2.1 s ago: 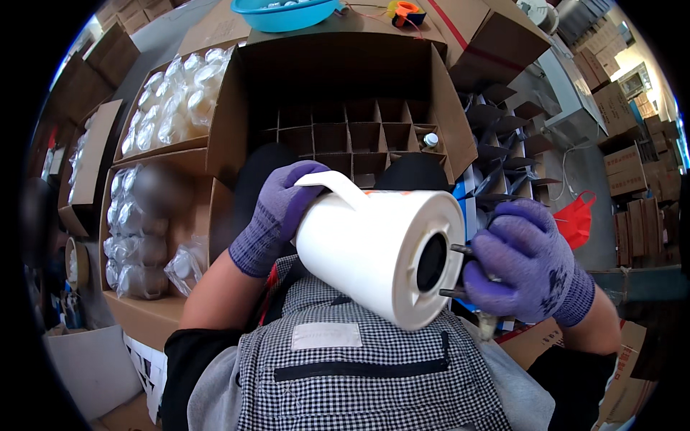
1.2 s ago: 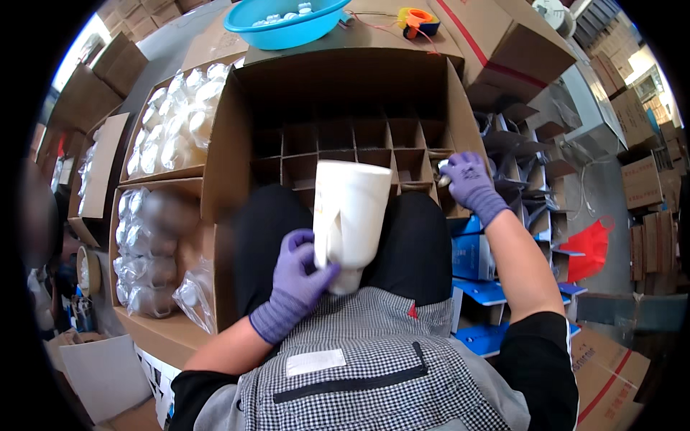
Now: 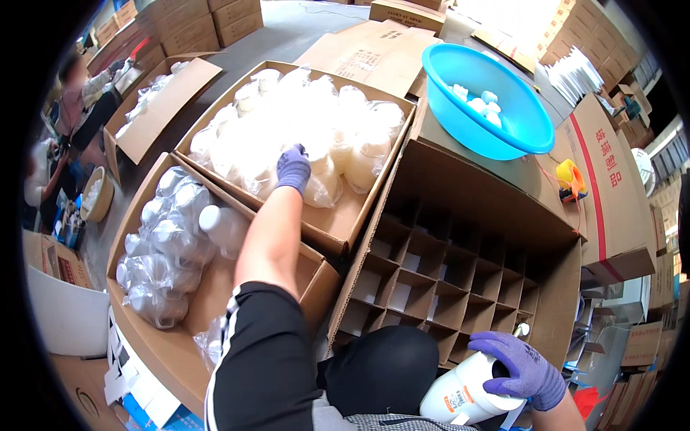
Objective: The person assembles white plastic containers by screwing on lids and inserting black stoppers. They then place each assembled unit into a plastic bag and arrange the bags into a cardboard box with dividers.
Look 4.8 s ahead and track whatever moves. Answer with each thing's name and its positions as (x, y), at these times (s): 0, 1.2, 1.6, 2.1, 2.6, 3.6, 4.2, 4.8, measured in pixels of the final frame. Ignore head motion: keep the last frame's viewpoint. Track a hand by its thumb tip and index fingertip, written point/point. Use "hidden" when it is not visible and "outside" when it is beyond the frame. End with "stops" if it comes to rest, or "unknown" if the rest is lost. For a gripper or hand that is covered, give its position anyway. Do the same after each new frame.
white thermos jug with handle: (470, 391) (499, 407) (499, 407) (457, 419) (485, 401) outside outside hidden
clear plastic bag: (318, 178) (452, 255) (534, 292) (481, 388) (482, 412) outside outside hidden
left hand: (306, 149)/(303, 147) (514, 253)/(499, 233) (511, 295)/(510, 284) outside outside (420, 418)/(434, 406) (415, 424)/(430, 412) (276, 201)/(264, 184)
right hand: (484, 390)/(476, 348) (497, 312)/(470, 275) (530, 300)/(521, 288) outside outside outside outside (518, 428)/(533, 414)

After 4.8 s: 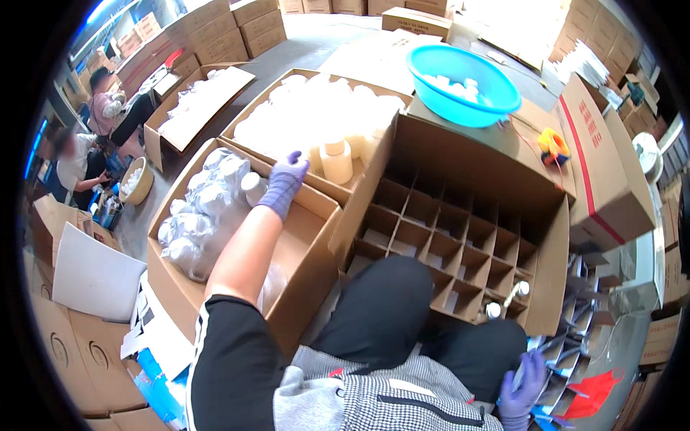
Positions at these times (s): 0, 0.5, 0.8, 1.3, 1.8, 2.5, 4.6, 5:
white thermos jug with handle: (336, 164) (344, 165) (333, 136) (510, 271) (508, 298) (401, 371) (337, 390) (334, 395)
white cup-shaped thermos cap: (334, 147) (338, 144) (279, 140) (443, 238) (409, 206) (404, 212) stops
white threaded base with black plug: hidden hidden hidden (555, 249) (565, 313) (485, 417) outside outside
left hand: (305, 163)/(296, 154) (343, 151)/(328, 135) (288, 150)/(270, 129) (437, 264)/(442, 199) (423, 213)/(412, 183) (389, 346)/(401, 334) (352, 406)/(406, 382) (363, 404)/(410, 381)
right hand: (520, 376)/(534, 357) (495, 342)/(507, 323) (477, 254)/(484, 223) (574, 279)/(549, 243) (546, 327)/(566, 287) outside/(468, 400) (428, 423)/(430, 391) (428, 426)/(433, 393)

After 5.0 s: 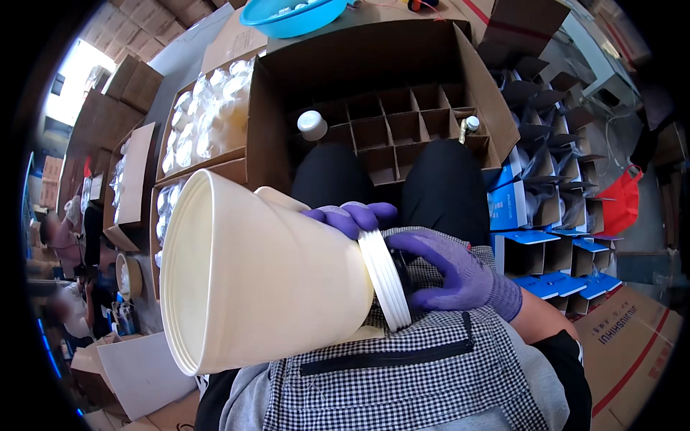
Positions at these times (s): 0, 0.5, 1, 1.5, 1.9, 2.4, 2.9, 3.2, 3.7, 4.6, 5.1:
white thermos jug with handle: (264, 275) (267, 272) (271, 266) (268, 266) (271, 255) (243, 266) (238, 228) (261, 220) (291, 180) (416, 239) (454, 229)
white threaded base with black plug: (385, 279) (386, 275) (387, 276) (384, 269) (384, 251) (386, 146) stops
silver glass vacuum liner: hidden hidden hidden hidden hidden hidden hidden (464, 114) (414, 150) (500, 243) hidden
left hand: (303, 276)/(322, 224) (304, 269)/(327, 228) (307, 270)/(328, 227) (305, 272)/(323, 222) (310, 252)/(333, 212) (258, 216)/(270, 212) (260, 196)/(276, 192) (264, 189)/(292, 179) (304, 137)/(344, 118) (373, 209)/(378, 187) (400, 251)/(381, 178)
right hand: (404, 276)/(388, 239) (409, 277)/(397, 236) (398, 290)/(386, 249) (404, 273)/(393, 248) (391, 262)/(379, 223) (382, 153)/(393, 135) (470, 130)/(470, 125) (471, 116)/(474, 102) (443, 216)/(453, 194) (516, 254)/(511, 225) (478, 262)/(474, 219)

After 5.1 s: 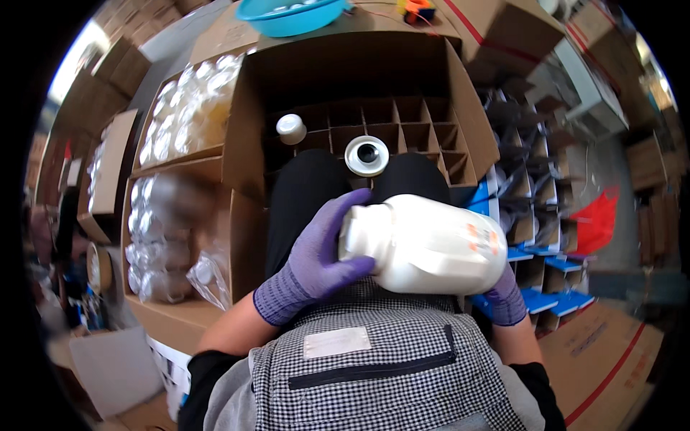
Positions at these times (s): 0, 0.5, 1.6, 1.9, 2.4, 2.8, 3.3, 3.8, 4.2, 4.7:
white thermos jug with handle: (429, 246) (452, 277) (465, 183) (472, 201) (428, 214) (277, 184) (270, 203) (356, 247) (383, 269) (373, 287)
white cup-shaped thermos cap: (291, 128) (291, 128) (410, 156) (405, 178) hidden hidden hidden hidden (288, 287) (288, 269)
white threaded base with black plug: (367, 155) (367, 155) (367, 155) (367, 155) (367, 155) (367, 155) (390, 129) (457, 187) (466, 269) (451, 314)
silver glass vacuum liner: hidden hidden hidden hidden hidden (284, 178) (271, 206) (400, 245) hidden hidden
left hand: (376, 267)/(361, 191) (465, 356)/(472, 239) (405, 170)/(401, 128) (404, 200)/(405, 141) (379, 252)/(390, 188) (202, 196)/(234, 182) (218, 209)/(244, 195) (292, 219)/(320, 206) (336, 217)/(351, 222) (361, 221)/(368, 215)

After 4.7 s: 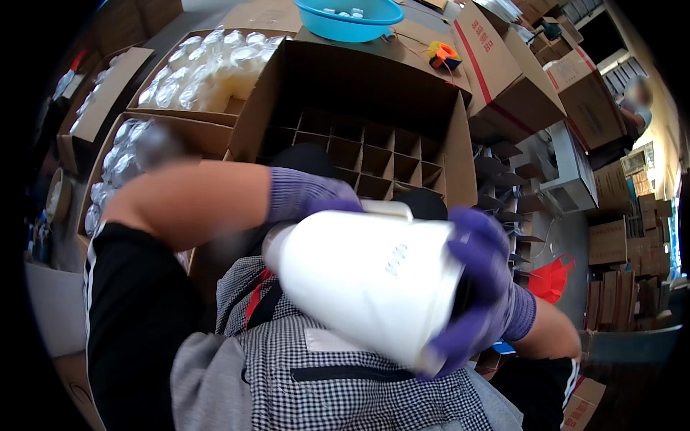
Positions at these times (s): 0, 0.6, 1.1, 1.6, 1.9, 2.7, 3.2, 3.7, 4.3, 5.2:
white thermos jug with handle: (364, 280) (374, 278) (391, 262) (384, 277) (397, 249) (407, 230) (400, 219) (392, 223) (384, 251) (339, 190)
white cup-shaped thermos cap: (276, 248) (294, 257) (313, 266) (301, 255) hidden hidden hidden (299, 196) (308, 259) hidden
white threaded base with black plug: (447, 302) (439, 289) (455, 265) (450, 288) (454, 257) (475, 241) (462, 226) (452, 231) (442, 250) (336, 198)
left hand: (357, 225)/(362, 222) (357, 236)/(360, 229) (367, 216)/(364, 220) (373, 228)/(372, 224) (364, 206)/(365, 207) (371, 182)/(374, 175) (368, 176)/(374, 171) (375, 192)/(380, 181) (356, 201)/(356, 207) (332, 154)/(342, 164)
right hand: (411, 351)/(418, 339) (407, 335)/(442, 238) (460, 260)/(459, 212) (418, 345)/(457, 229) (451, 249)/(461, 213) (469, 264)/(465, 194) (470, 228)/(453, 188) (461, 215)/(439, 192) (425, 291)/(441, 210) (419, 166)/(417, 168)

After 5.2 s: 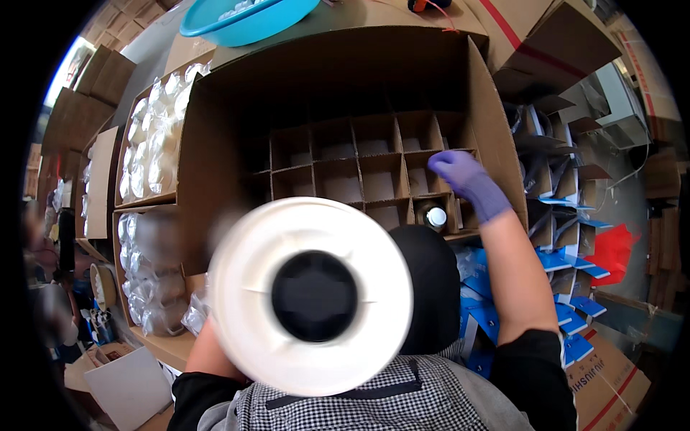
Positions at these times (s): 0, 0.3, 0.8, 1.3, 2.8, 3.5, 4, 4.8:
white thermos jug with handle: (307, 296) (349, 295) (265, 235) (362, 376) (386, 392) (376, 386) (392, 380) (390, 381)
two-pronged metal wrench: hidden hidden (430, 165) outside outside outside outside outside
white cup-shaped thermos cap: hidden hidden (324, 324) hidden (290, 365) (286, 376) (308, 365) hidden
white threaded base with black plug: (313, 296) (370, 300) (234, 163) (404, 386) outside (443, 415) (449, 412) (437, 392)
left hand: (283, 248)/(304, 251) (289, 239)/(303, 239) (295, 239)/(316, 229) (377, 324)/(384, 304) (407, 382)/(405, 366) (339, 343)/(343, 321) (358, 333)/(366, 313) (395, 331)/(399, 322)
right hand: (433, 165)/(432, 162) (411, 183)/(416, 183) (429, 172)/(433, 167) outside outside outside/(454, 430) outside/(455, 427) outside

